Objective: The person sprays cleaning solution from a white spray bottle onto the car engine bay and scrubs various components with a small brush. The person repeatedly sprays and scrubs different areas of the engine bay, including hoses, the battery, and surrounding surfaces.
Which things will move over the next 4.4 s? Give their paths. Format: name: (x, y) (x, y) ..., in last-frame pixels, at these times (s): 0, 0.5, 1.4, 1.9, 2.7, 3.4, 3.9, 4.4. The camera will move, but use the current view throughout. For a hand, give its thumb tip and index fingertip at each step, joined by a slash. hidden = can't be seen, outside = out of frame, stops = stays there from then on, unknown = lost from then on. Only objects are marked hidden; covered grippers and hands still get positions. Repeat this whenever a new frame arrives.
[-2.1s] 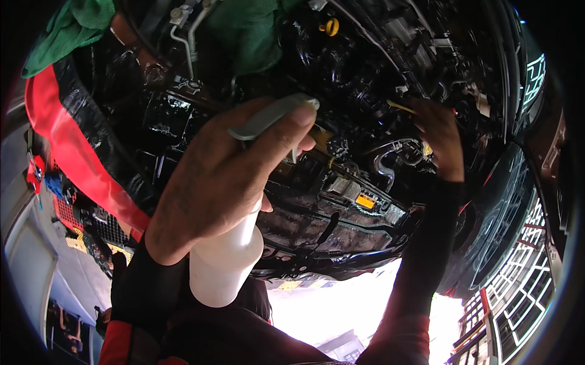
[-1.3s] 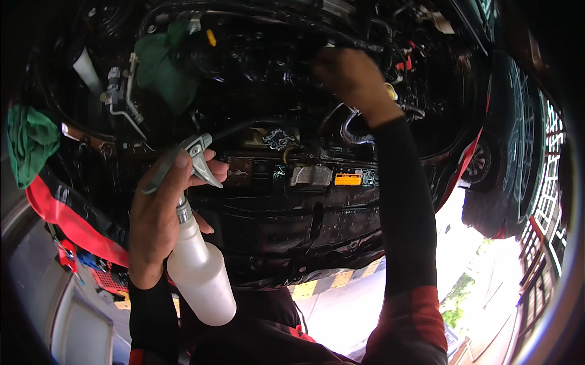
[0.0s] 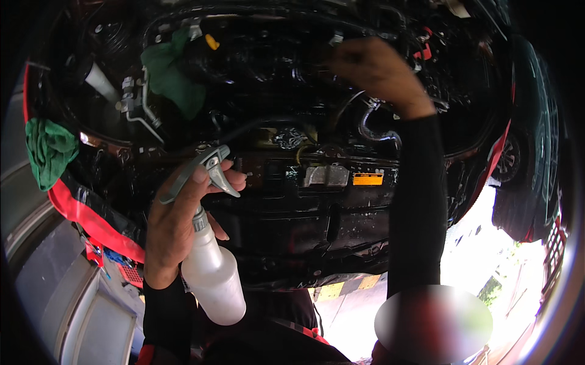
white spray bottle with grey trigger: (207, 251) (203, 252) (209, 268) (209, 274) (198, 267) (180, 258) (186, 257) (185, 256)
small yellow-handled brush: (327, 62) (339, 55) hidden hidden hidden hidden (341, 41) (357, 48)
left hand: (199, 162)/(224, 159) (204, 167)/(225, 161) (229, 174)/(237, 146) (232, 183)/(230, 142) (192, 189)/(198, 157) (171, 205)/(183, 165) (170, 201)/(192, 170) (168, 198)/(190, 170)
right hand: (329, 66)/(333, 64) (329, 70)/(331, 67) (330, 60)/(334, 59) (331, 69)/(336, 70) (324, 53)/(333, 51) (341, 44)/(344, 40) (343, 47)/(345, 41) (369, 51)/(360, 44)

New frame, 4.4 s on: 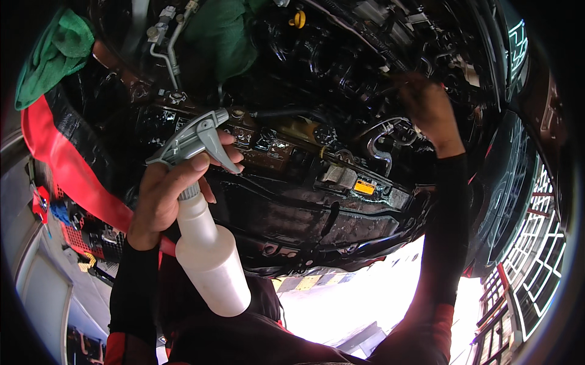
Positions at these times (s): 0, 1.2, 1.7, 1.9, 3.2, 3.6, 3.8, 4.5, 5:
small yellow-handled brush: (395, 82) (378, 90) (374, 93) (376, 95) (384, 79) (374, 78) (376, 77) (354, 74) (401, 111)
left hand: (202, 157)/(224, 133) (192, 157)/(217, 137) (196, 154)/(222, 134) (199, 155)/(223, 135) (173, 148)/(188, 175) (168, 152)/(194, 163) (168, 152)/(187, 180) (179, 158)/(209, 137) (187, 161)/(217, 141)
right hand: (404, 89)/(398, 80) (374, 106)/(380, 107) (373, 106)/(379, 107) (374, 110)/(381, 109) (365, 89)/(377, 89) (351, 93)/(370, 84) (349, 90)/(371, 83) (340, 89)/(349, 87) (403, 128)/(406, 125)

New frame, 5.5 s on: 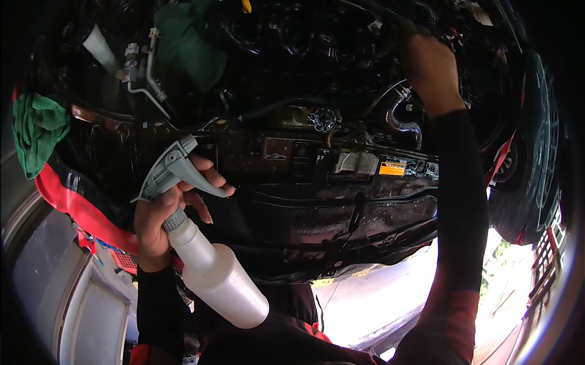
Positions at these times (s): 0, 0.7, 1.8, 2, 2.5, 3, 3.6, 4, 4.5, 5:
white spray bottle with grey trigger: (200, 253) (199, 252) (202, 252) (205, 248) (221, 276) (311, 275) (316, 289) (307, 286) (268, 266) (183, 222)
small yellow-handled brush: hidden hidden (462, 108) (413, 248) (349, 283) (403, 258) (403, 250) (390, 261) (381, 269) (378, 268)
left hand: (167, 194)/(204, 158) (170, 196)/(206, 157) (178, 188)/(212, 156) (176, 167)/(214, 148) (226, 199)/(236, 142) (387, 201)/(351, 184) (375, 228)/(370, 209) (374, 217)/(384, 198) (287, 209)/(272, 173) (164, 157)/(164, 133)
right hand: (404, 45)/(405, 37) (421, 43)/(418, 31) (481, 144)/(479, 124) (408, 267)/(417, 255) (344, 298)/(350, 290) (403, 269)/(406, 262) (404, 261)/(406, 255) (391, 274)/(394, 268) (380, 281)/(386, 273) (374, 279)/(384, 266)

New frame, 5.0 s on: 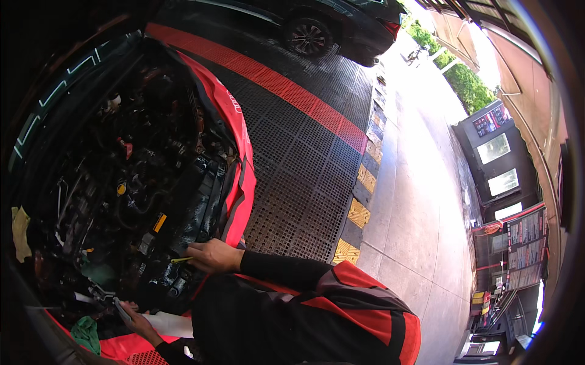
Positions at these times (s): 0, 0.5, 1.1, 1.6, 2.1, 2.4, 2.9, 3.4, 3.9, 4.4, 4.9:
white spray bottle with grey trigger: (157, 322) (164, 325) (170, 325) (164, 333) (165, 340) (179, 338) (127, 339) (112, 333) (114, 324) (117, 310) (124, 310)
small yellow-handled brush: (178, 260) (184, 265) (197, 259) (196, 253) (198, 256) (197, 255) (198, 255) (200, 256) stops
left hand: (120, 302)/(121, 299) (129, 304)/(123, 301) (135, 301)/(136, 304) (120, 317)/(130, 322) (123, 322)/(130, 329) (136, 319)/(138, 322) (81, 318)/(83, 326) (68, 307)/(75, 311) (73, 294)/(74, 299) (82, 273)/(81, 274) (90, 275)/(91, 274)
right hand: (193, 263)/(185, 255) (199, 270)/(190, 260) (209, 257)/(202, 253) (208, 252)/(203, 247) (210, 255)/(205, 250) (209, 255)/(204, 250) (208, 254)/(203, 249) (213, 255)/(208, 251) stops

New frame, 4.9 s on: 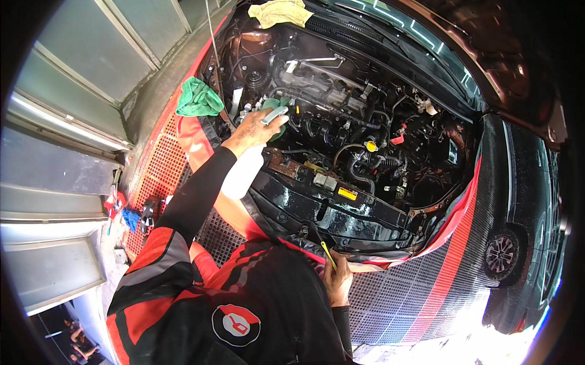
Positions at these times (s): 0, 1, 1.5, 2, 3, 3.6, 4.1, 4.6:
white spray bottle with grey trigger: (250, 160) (263, 195) (256, 210) (243, 244) (320, 287) (355, 285) (388, 271) (430, 240)
small yellow-handled brush: (325, 248) (325, 249) (324, 248) (337, 267) (387, 302) (410, 281) (426, 253) (454, 209)
left hand: (285, 119)/(281, 116) (304, 160)/(304, 153) (289, 177)/(288, 170) (278, 230)/(275, 225) (346, 266)/(341, 260) (384, 262)/(375, 256) (406, 239)/(396, 234) (443, 201)/(430, 203)
right hand: (328, 259)/(332, 252) (328, 258)/(332, 252) (327, 260)/(331, 254) (337, 278)/(341, 273) (386, 312)/(390, 307) (412, 291)/(415, 285) (431, 262)/(431, 257) (459, 214)/(457, 210)

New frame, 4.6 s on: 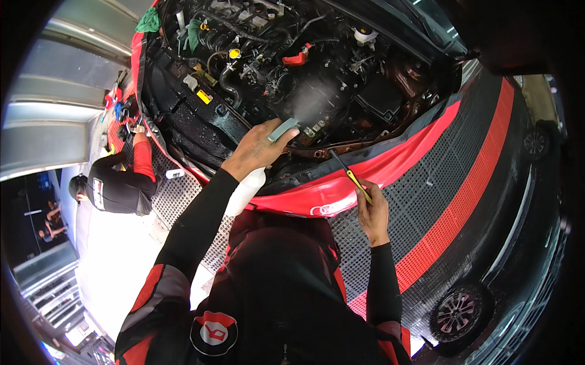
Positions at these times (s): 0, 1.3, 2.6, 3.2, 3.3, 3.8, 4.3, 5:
white spray bottle with grey trigger: (253, 178) (282, 144) (289, 144) (275, 169) (277, 175) (265, 181) (206, 172) (203, 180)
small yellow-handled brush: (352, 176) (337, 186) (346, 194) (343, 197) (343, 199) (361, 178) (361, 107) (360, 113)
left hand: (295, 132)/(283, 133) (324, 94)/(315, 95) (329, 87)/(318, 97) (323, 122)/(315, 122) (328, 134)/(317, 133) (306, 142)/(303, 131) (192, 162)/(173, 149) (223, 174)/(203, 159)
right hand: (358, 190)/(361, 182) (344, 199)/(346, 193) (351, 207)/(355, 201) (349, 211)/(353, 206) (348, 212)/(352, 208) (366, 190)/(371, 183) (368, 109)/(369, 106) (365, 114)/(369, 113)

